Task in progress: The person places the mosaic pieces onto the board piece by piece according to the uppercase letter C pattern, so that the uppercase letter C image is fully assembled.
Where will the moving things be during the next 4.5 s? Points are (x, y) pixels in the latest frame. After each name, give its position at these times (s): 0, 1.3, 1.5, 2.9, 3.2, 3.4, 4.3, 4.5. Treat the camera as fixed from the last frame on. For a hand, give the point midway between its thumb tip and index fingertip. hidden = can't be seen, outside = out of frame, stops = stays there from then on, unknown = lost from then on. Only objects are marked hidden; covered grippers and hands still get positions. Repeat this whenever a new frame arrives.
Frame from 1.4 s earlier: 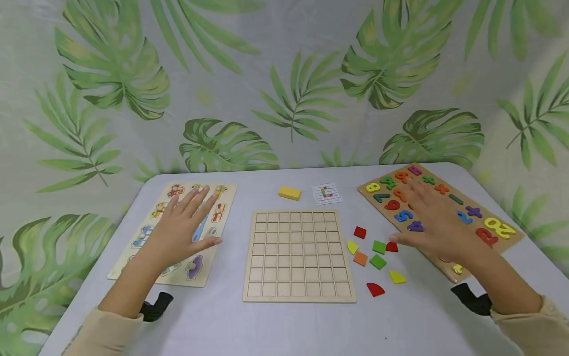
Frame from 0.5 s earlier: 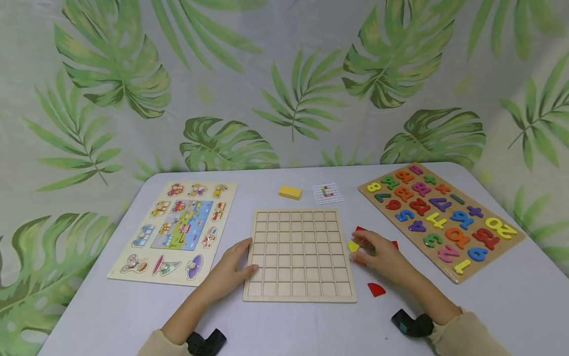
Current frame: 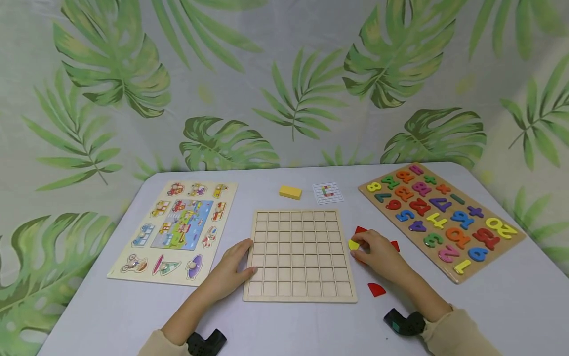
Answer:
yellow quarter-circle mosaic piece: (354, 245) (320, 216) (304, 212) (285, 226) stops
right hand: (353, 245) (323, 213) (307, 206) (291, 222) (290, 224) (290, 223) (352, 216) (358, 222)

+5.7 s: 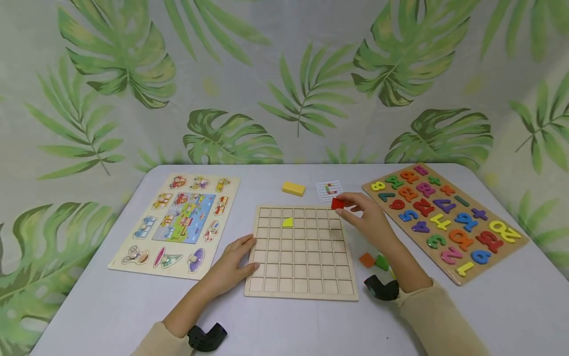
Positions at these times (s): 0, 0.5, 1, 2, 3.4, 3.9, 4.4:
red square mosaic piece: (338, 204) (304, 209) (302, 222) stops
yellow quarter-circle mosaic piece: (402, 278) (402, 278) (402, 278) hidden (400, 278) (399, 273) (361, 238)
right hand: (339, 204) (307, 209) (304, 220) (320, 203) (395, 276) (395, 270) (359, 237)

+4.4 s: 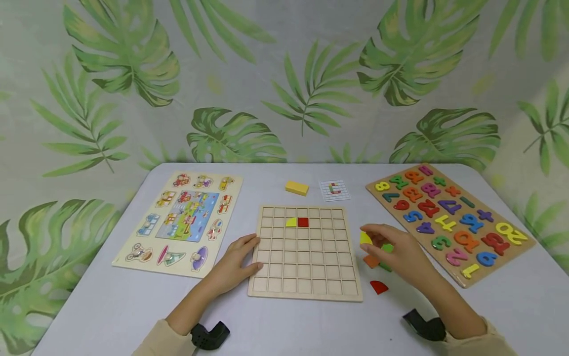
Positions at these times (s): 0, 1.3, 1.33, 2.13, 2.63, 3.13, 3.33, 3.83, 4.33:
yellow quarter-circle mosaic piece: (365, 238) (316, 220) stops
green square mosaic piece: (388, 248) (388, 248) (388, 248) (388, 248) (388, 248) (389, 247) (389, 247) (380, 236) (331, 219)
right hand: (363, 237) (316, 219) (316, 219) (331, 207) (375, 229) (387, 245) (388, 246) (380, 236) (332, 219)

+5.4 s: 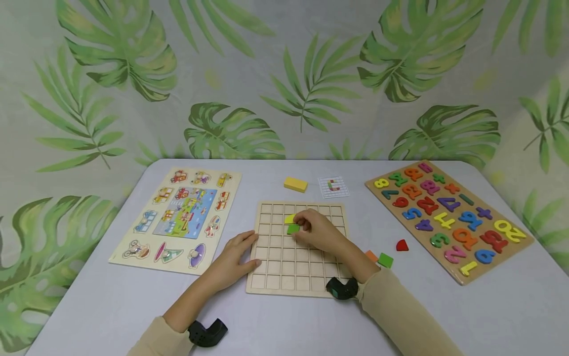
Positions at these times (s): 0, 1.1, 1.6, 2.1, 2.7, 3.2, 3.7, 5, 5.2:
green square mosaic piece: (386, 260) (386, 260) (386, 260) (385, 261) (376, 258) (317, 245) (292, 240) (287, 241) (287, 241)
right hand: (296, 228) (316, 213) (375, 238) (383, 258) (375, 257) (319, 244) (294, 239) (299, 235) (323, 235)

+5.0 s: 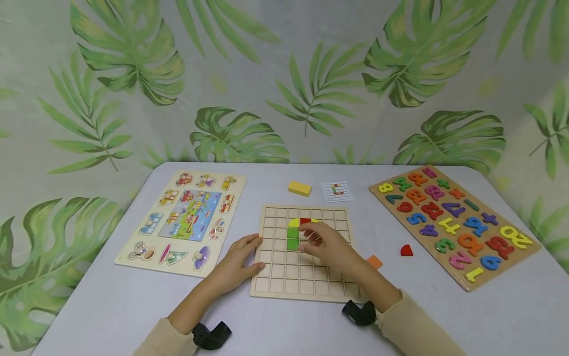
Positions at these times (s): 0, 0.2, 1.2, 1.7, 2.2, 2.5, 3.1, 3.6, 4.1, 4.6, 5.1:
red quarter-circle mosaic piece: (381, 289) (381, 289) (382, 287) (362, 272) (317, 251) (299, 254) (293, 253) stops
right hand: (303, 239) (327, 238) (379, 286) (361, 272) (318, 248) (304, 247) (296, 249) (293, 254) (295, 252) (345, 245) (373, 261)

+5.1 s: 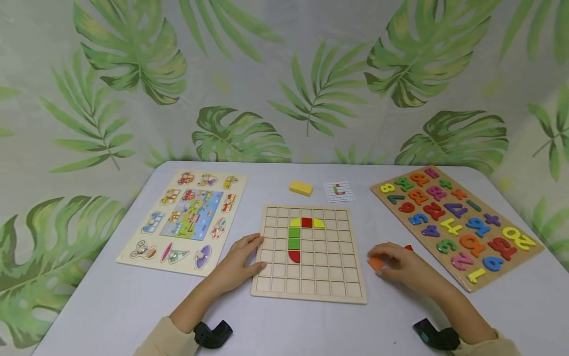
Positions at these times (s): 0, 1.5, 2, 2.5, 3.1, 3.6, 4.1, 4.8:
orange square mosaic piece: (376, 263) (311, 253) (309, 256) stops
red quarter-circle mosaic piece: (409, 248) (409, 248) (409, 248) (409, 248) (408, 250) (408, 252) (400, 256) (398, 257)
right hand: (375, 261) (311, 252) (309, 257) (310, 256) (367, 241) (398, 245) (398, 252) (397, 256)

